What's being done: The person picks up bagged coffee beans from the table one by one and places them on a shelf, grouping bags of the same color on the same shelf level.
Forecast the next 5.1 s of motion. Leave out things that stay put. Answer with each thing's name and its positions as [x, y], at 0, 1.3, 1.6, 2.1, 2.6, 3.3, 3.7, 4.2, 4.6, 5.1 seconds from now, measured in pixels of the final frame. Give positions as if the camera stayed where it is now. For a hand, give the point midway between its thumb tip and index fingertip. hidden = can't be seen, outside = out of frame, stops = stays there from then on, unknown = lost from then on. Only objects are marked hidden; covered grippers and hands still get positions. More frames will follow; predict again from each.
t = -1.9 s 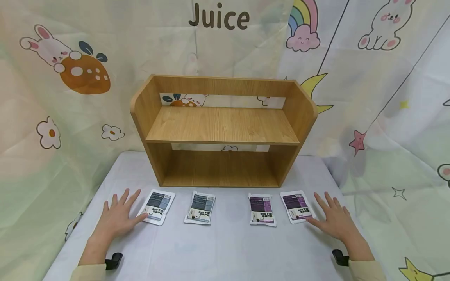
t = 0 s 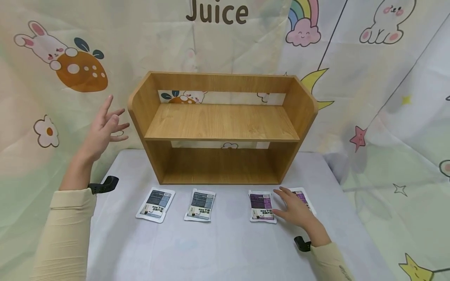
purple and white coffee bag: [262, 207] [260, 205] [256, 206] [246, 206] [242, 186] [227, 142] [208, 119] [186, 105] [179, 106] [180, 115]
left hand: [116, 105] [138, 89] [138, 89] [139, 90] stops
right hand: [275, 202] [260, 203] [256, 203] [244, 202] [240, 184] [224, 139] [205, 113] [182, 99] [176, 100] [177, 108]

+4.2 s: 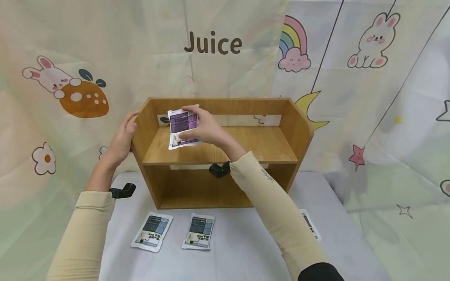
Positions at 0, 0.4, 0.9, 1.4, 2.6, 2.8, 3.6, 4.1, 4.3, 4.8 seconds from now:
purple and white coffee bag: [184, 127] [177, 128] [178, 136] [181, 140] [185, 142] stops
right hand: [180, 122] [174, 123] [175, 130] [180, 134] [184, 137] [185, 137] [198, 141] [219, 165] [230, 175] [262, 203]

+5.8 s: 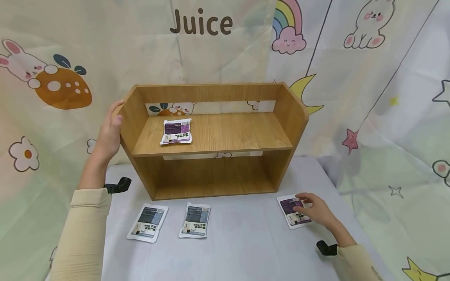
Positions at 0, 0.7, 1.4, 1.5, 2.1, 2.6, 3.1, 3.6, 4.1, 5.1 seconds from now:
purple and white coffee bag: [295, 211] [293, 210] [283, 205] [283, 204] [281, 186] [270, 166] [257, 139] [244, 119] [245, 116] [249, 124]
right hand: [297, 203] [295, 209] [286, 203] [284, 200] [282, 184] [269, 162] [254, 135] [242, 113] [243, 109] [249, 116]

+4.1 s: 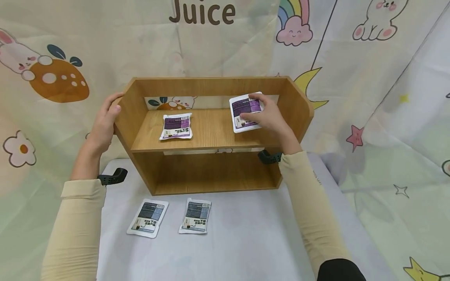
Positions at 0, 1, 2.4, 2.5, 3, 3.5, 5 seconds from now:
purple and white coffee bag: [247, 112] [251, 120] stops
right hand: [246, 104] [251, 112] [255, 110] [254, 108] [259, 97] [303, 82] [311, 99]

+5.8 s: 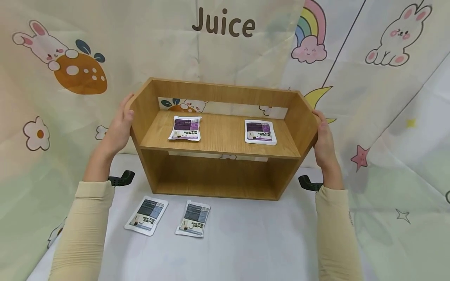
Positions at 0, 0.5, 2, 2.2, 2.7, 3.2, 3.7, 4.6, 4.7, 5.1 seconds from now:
blue-gray and white coffee bag: [147, 215] [147, 215] [149, 214] [149, 214] [151, 212] [167, 205] [181, 196] [188, 175] [189, 173] [189, 170]
left hand: [132, 101] [127, 134] [148, 214] [150, 213] [152, 211] [169, 205] [183, 195] [191, 173] [190, 171] [190, 167]

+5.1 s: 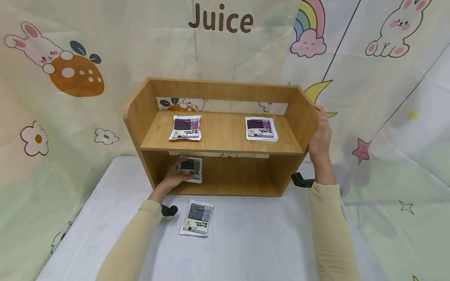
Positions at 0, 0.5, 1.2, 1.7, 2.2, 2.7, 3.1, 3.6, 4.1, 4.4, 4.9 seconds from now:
blue-gray and white coffee bag: [198, 218] [198, 218] [198, 218] [198, 218] [198, 218] [198, 218] [198, 218] [198, 220] [199, 221] [201, 222] [207, 222]
left hand: [191, 167] [192, 170] [192, 173] [191, 175] [188, 178] [188, 190] [190, 204] [198, 221] [203, 217] [205, 218] [211, 221]

